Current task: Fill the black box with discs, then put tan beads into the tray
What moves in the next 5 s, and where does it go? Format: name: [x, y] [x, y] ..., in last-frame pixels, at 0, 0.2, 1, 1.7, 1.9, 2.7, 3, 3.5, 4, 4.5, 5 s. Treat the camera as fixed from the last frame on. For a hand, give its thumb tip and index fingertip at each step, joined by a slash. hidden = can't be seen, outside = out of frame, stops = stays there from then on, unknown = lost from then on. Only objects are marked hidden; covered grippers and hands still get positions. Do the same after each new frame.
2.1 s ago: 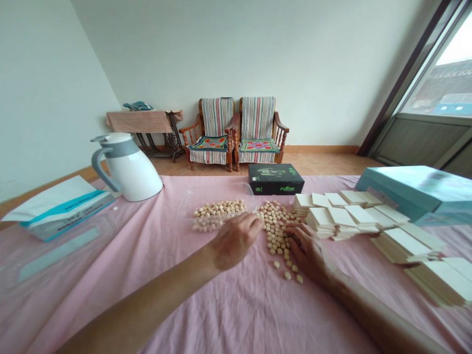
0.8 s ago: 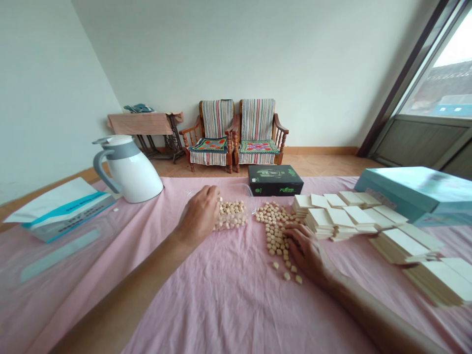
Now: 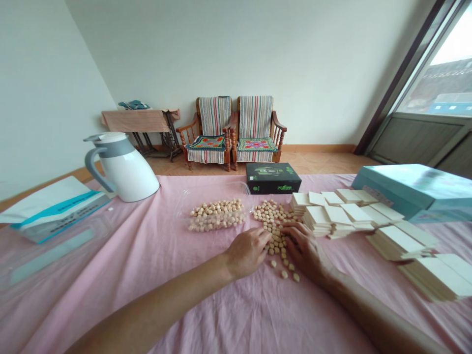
left hand: [265, 249]/[268, 250] [259, 238]/[260, 241] [267, 239]/[269, 239] [227, 205]/[232, 201] [245, 253]/[246, 258] [241, 261]/[242, 265] [241, 261]/[241, 266] [234, 255]/[238, 258] stops
right hand: [288, 238]/[280, 233] [288, 239]/[280, 233] [288, 238]/[280, 233] [289, 238]/[279, 228] [286, 240]/[272, 229] [253, 201]/[246, 198] [264, 205]/[260, 205] [255, 219]/[257, 225] [262, 200]/[258, 197] [258, 216]/[258, 219] [256, 198]/[256, 194]

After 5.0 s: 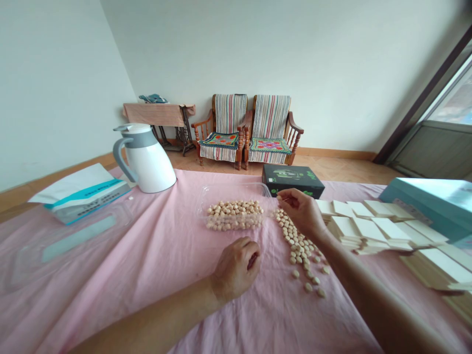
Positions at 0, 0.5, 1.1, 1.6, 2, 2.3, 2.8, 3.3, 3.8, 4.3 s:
right hand: [280, 201]/[279, 197] [280, 219]/[279, 221] [282, 200]/[279, 193] [275, 218]/[276, 225] [285, 200]/[281, 196] [286, 199]/[282, 196] [285, 225]/[282, 228] [282, 201]/[277, 195] [281, 219]/[279, 224] [282, 201]/[275, 191]

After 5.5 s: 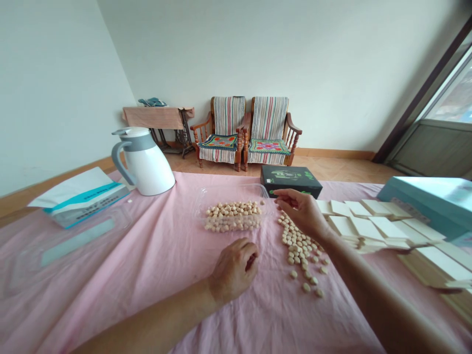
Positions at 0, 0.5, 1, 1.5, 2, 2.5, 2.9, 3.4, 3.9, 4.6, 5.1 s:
left hand: [254, 259]/[257, 263] [253, 259]/[257, 263] [254, 258]/[257, 262] [254, 260]/[258, 263] [257, 260]/[261, 264] [298, 281]/[298, 283] [243, 212]/[245, 211] [284, 246]/[289, 244] [276, 226]/[279, 227] [279, 232]/[286, 230] [263, 211]/[267, 206]
right hand: [280, 203]/[275, 196] [284, 217]/[283, 223] [287, 221]/[284, 222] [287, 196]/[285, 192] [305, 232]/[298, 229] stops

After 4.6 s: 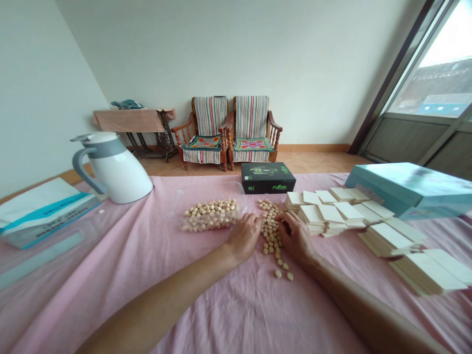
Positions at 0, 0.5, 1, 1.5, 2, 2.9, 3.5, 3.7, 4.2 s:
tan bead: hidden hidden hidden hidden hidden hidden [252, 234] [218, 209] hidden
left hand: [256, 227]/[263, 224] [235, 208]/[240, 203] [261, 238]/[268, 233] [244, 223]/[248, 222] [267, 240]/[268, 240] [244, 224]/[248, 223] [254, 237]/[255, 238] [224, 209]/[225, 207] [261, 235]/[265, 238]

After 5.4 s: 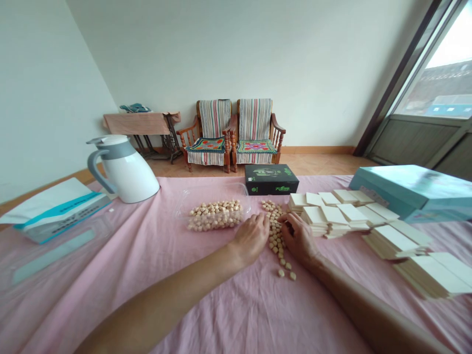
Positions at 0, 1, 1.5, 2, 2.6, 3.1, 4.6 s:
clear plastic tray: [215, 209] [215, 209] [215, 209] [214, 206] [229, 208] [223, 212] [220, 214]
left hand: [262, 228]/[269, 224] [259, 232]/[263, 236] [256, 224]/[257, 227] [235, 218]/[238, 215] [243, 224]/[243, 212] [197, 226]/[198, 224] [195, 232]/[200, 228]
right hand: [285, 225]/[279, 223] [284, 225]/[279, 223] [284, 225]/[279, 223] [286, 224]/[280, 222] [291, 220]/[284, 222] [299, 250]/[296, 255] [254, 199]/[249, 198]

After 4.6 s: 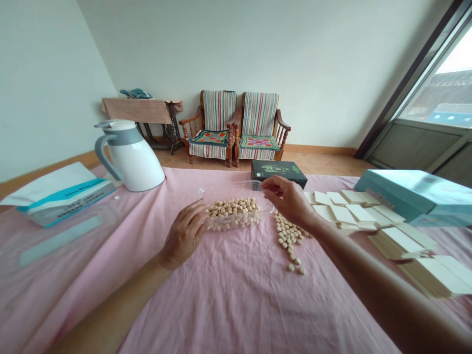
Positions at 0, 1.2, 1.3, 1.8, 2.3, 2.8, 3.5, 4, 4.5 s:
right hand: [268, 194]/[263, 192] [284, 216]/[282, 219] [295, 229]/[294, 233] [291, 220]/[289, 220] [265, 211]/[264, 214] [295, 260]/[297, 260] [248, 204]/[244, 202] [274, 222]/[272, 229] [277, 222]/[271, 225]

